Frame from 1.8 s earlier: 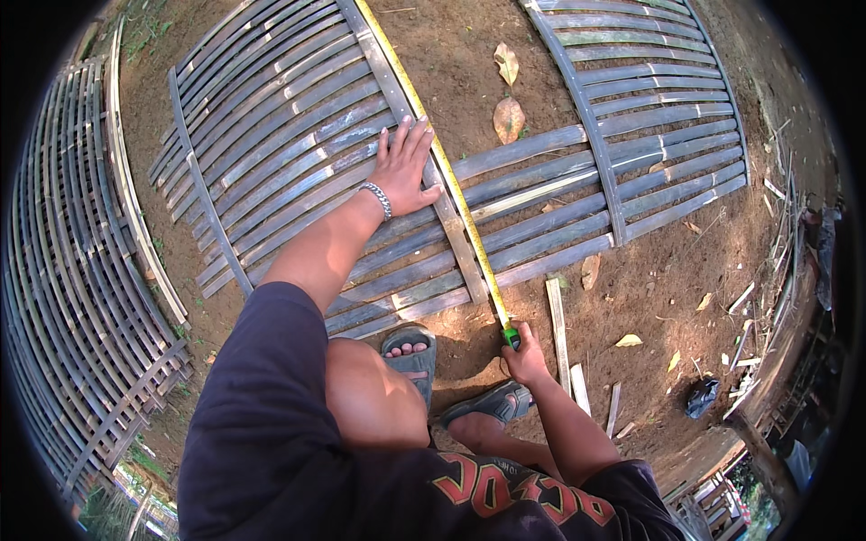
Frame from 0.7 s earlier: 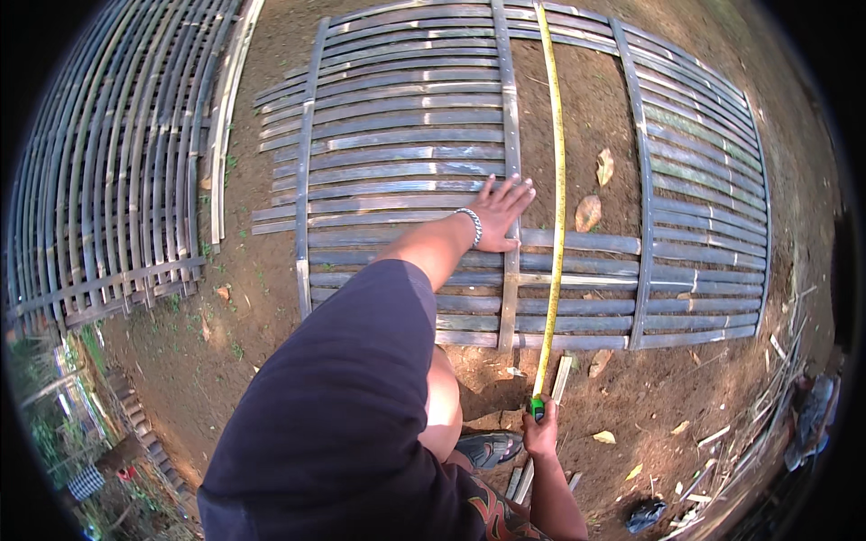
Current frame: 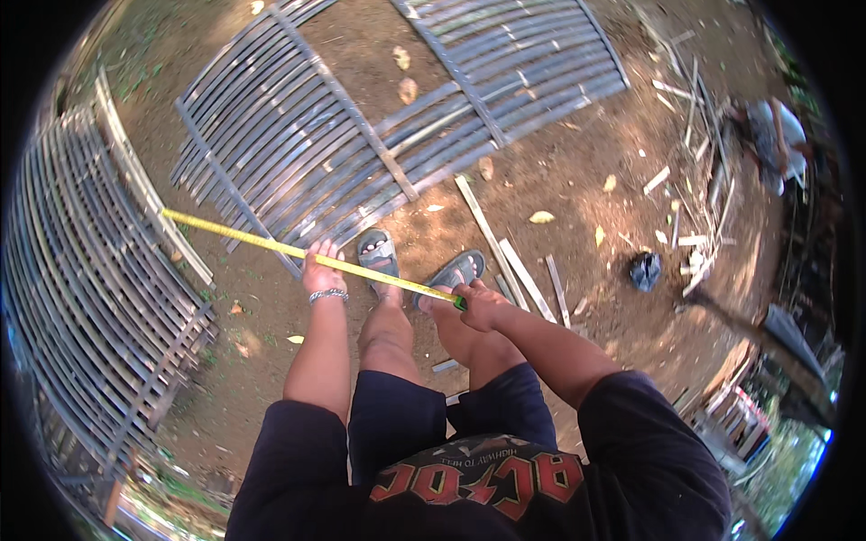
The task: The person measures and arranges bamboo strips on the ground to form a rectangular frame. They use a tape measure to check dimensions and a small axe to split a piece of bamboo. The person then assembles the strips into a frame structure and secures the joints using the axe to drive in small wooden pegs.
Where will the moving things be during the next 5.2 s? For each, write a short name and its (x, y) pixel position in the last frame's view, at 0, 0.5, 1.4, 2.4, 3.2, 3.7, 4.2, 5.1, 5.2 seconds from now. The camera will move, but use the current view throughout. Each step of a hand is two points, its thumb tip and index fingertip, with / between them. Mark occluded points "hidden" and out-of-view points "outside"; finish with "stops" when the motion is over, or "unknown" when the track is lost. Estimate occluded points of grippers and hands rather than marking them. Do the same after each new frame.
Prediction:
green tape measure with yellow blade: (460, 303) (434, 367) (391, 481) (451, 414) (455, 403) (445, 402) (433, 391) (425, 386) (425, 386)
long blue-grey bamboo strip with pale underside: (495, 250) (495, 250) (495, 250) (513, 288) (473, 326) (470, 335) stops
narrow grey bamboo strip: hidden hidden hidden (532, 325) (532, 325) (518, 296) (530, 305) (529, 319) (529, 319)
left hand: (307, 248)/(316, 242) (388, 248)/(392, 250) (412, 449)/(409, 433) (512, 286)/(514, 279) (475, 321)/(476, 316) (509, 292)/(516, 283) (515, 322)/(518, 317) (515, 341)/(518, 337) (515, 341)/(518, 337)
right hand: (465, 315)/(456, 289) (440, 389)/(444, 362) (385, 483)/(396, 477) (446, 413)/(457, 410) (448, 401)/(459, 398) (440, 401)/(450, 398) (427, 390)/(436, 385) (419, 387)/(428, 380) (419, 387)/(428, 380)

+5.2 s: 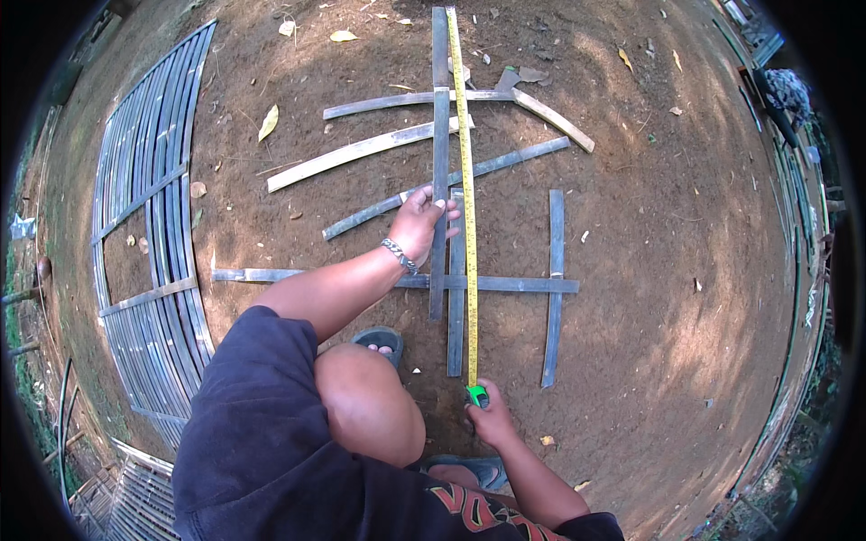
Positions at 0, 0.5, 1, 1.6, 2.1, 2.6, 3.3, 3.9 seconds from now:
green tape measure with yellow blade: (478, 395) (471, 396) hidden hidden (467, 394) (466, 368) (495, 386) (572, 416)
narrow grey bamboo strip: (440, 162) (442, 168) (431, 178) (428, 178) (429, 178) (446, 201) (464, 219) (487, 250)
left hand: (443, 201)/(446, 192) (448, 197)/(453, 191) (438, 184)/(440, 171) (433, 183)/(437, 171) (441, 195)/(443, 184) (462, 242)/(460, 231) (473, 259)/(473, 260) (464, 272)/(468, 263)

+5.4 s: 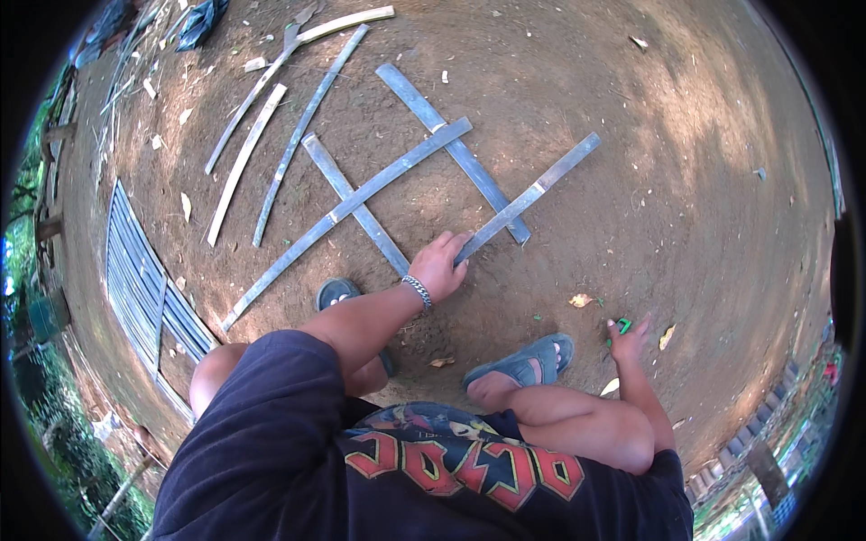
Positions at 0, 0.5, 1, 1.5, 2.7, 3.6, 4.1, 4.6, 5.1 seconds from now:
green tape measure with yellow blade: (622, 326) (620, 327) (618, 328) (616, 329) (616, 329) (514, 209) (465, 249) (446, 208) (440, 170)
long blue-grey bamboo strip with pale underside: (344, 208) (344, 208) (314, 226) (295, 195) (318, 146) stops
narrow grey bamboo strip: (487, 233) (513, 152) (498, 154) (471, 204) (534, 227) stops
short wide blue bamboo strip with a node: (456, 150) (456, 150) (456, 150) (448, 170) (462, 156) (465, 137) (392, 98) (404, 80) (426, 84)
left hand: (463, 264)/(465, 235) (434, 225)/(441, 187) (325, 242)/(323, 227) (300, 214)/(295, 200) (432, 216)/(435, 177) (458, 193)/(458, 179) (410, 147)/(396, 136) (390, 143)/(397, 154) (402, 166)/(408, 174)
right hand: (612, 324)/(652, 315) (499, 170)/(507, 166) (498, 201)/(514, 187) (451, 226)/(467, 224) (552, 247)/(581, 245) (499, 231)/(530, 191) (463, 279)/(473, 223) (459, 209)/(458, 167) (459, 168)/(458, 126)

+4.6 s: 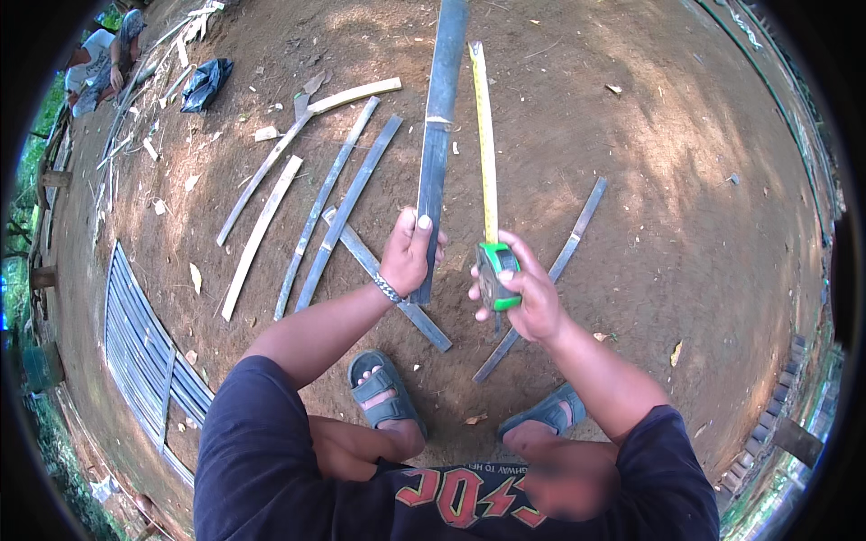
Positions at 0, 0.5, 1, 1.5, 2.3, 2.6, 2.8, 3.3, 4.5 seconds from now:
green tape measure with yellow blade: (498, 275) (497, 242) (475, 271) (463, 307) (462, 309) (462, 309) (463, 310) (463, 313) (470, 315)
short wide blue bamboo strip with a node: (434, 156) (457, 160) (441, 155) (397, 150) (388, 146) (387, 144) (388, 144) (385, 143) (379, 139)
left hand: (425, 217)/(429, 227) (439, 238)/(442, 246) (429, 206)/(448, 216) (398, 147)/(424, 139) (389, 143)/(415, 135) (392, 142)/(415, 134) (396, 143)/(415, 134) (412, 149)/(413, 134) (386, 143)/(414, 136)
right hand: (503, 275)/(491, 236) (504, 238)/(492, 199) (470, 273)/(468, 230) (456, 320)/(456, 268) (454, 324)/(456, 273) (455, 325)/(455, 275) (455, 326)/(457, 275) (456, 328)/(457, 277) (463, 329)/(461, 282)

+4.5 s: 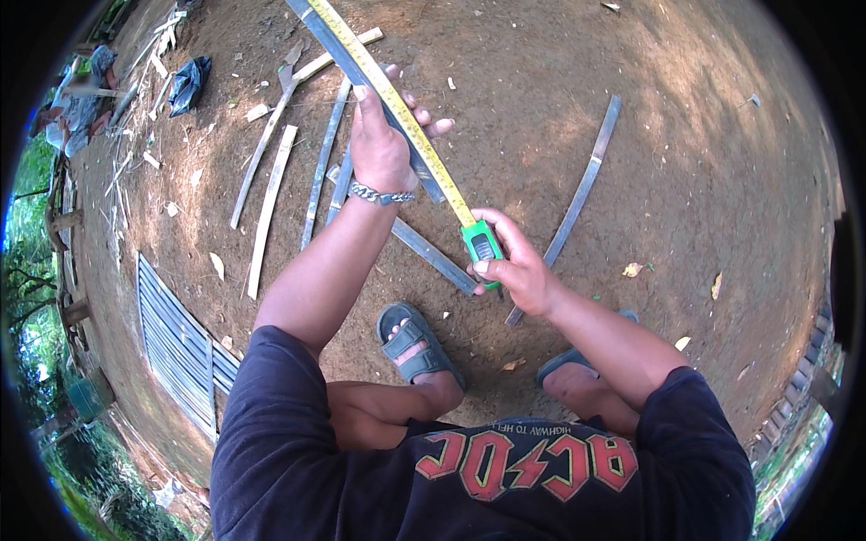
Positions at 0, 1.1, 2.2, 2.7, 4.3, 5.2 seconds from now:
green tape measure with yellow blade: (483, 250) (488, 250) (647, 239) stops
long blue-grey bamboo strip with pale underside: (340, 189) (340, 189) (340, 189) (340, 189) (307, 224) (293, 214)
short wide blue bamboo strip with a node: (363, 88) (369, 64) (482, 152) (493, 149) (481, 149) (481, 149)
short blue-grey bamboo strip with pale underside: (402, 231) (402, 231) (402, 231) (402, 231) (391, 223) (477, 131)
left hand: (357, 85)/(393, 75) (427, 105)/(423, 91) (478, 202)/(460, 179) (488, 197)/(471, 166) (314, 259)/(300, 251) (304, 262)/(291, 251)
right hand: (479, 267)/(472, 217) (484, 266)/(477, 216) (626, 233)/(661, 228) (559, 229)/(584, 207) (460, 284)/(461, 255) (481, 211)/(495, 194)

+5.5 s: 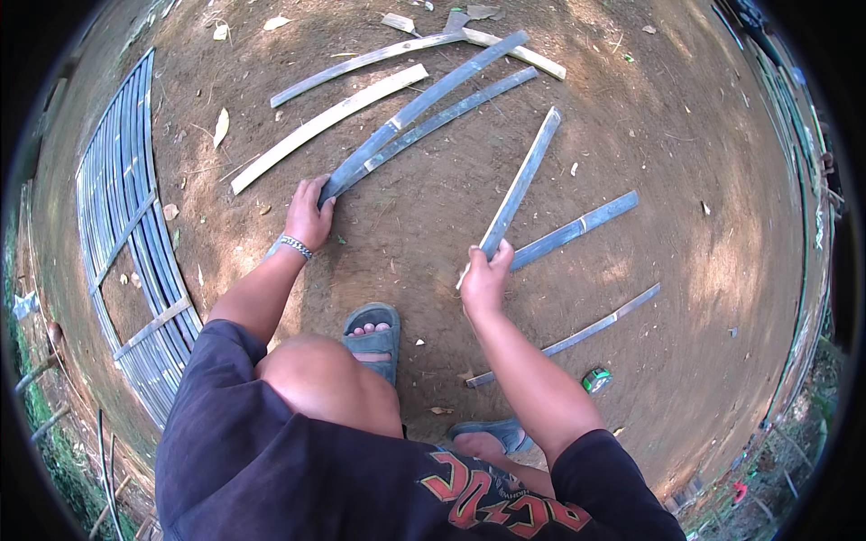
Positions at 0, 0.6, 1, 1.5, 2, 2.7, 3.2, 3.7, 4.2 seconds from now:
long blue-grey bamboo strip with pale underside: (363, 154) (385, 158) (373, 150) stops
short blue-grey bamboo strip with pale underside: (514, 196) (470, 150) (470, 150) (473, 150) (484, 163) (492, 168) (451, 217) (426, 68) (352, 68)
left hand: (328, 201)/(323, 178) (353, 200)/(351, 176) (374, 193)/(371, 167) (419, 223)/(428, 204) (433, 239)/(447, 221) (467, 235)/(472, 233) (469, 233)/(459, 229) (448, 137)/(439, 116) (384, 57)/(395, 55)
right hand: (467, 246)/(486, 238) (431, 305)/(445, 285) (441, 288)/(453, 269) (447, 311)/(456, 293) (445, 265)/(456, 255) (450, 265)/(455, 259) (411, 324)/(416, 323) (443, 249)/(447, 248) (526, 136)/(532, 132)

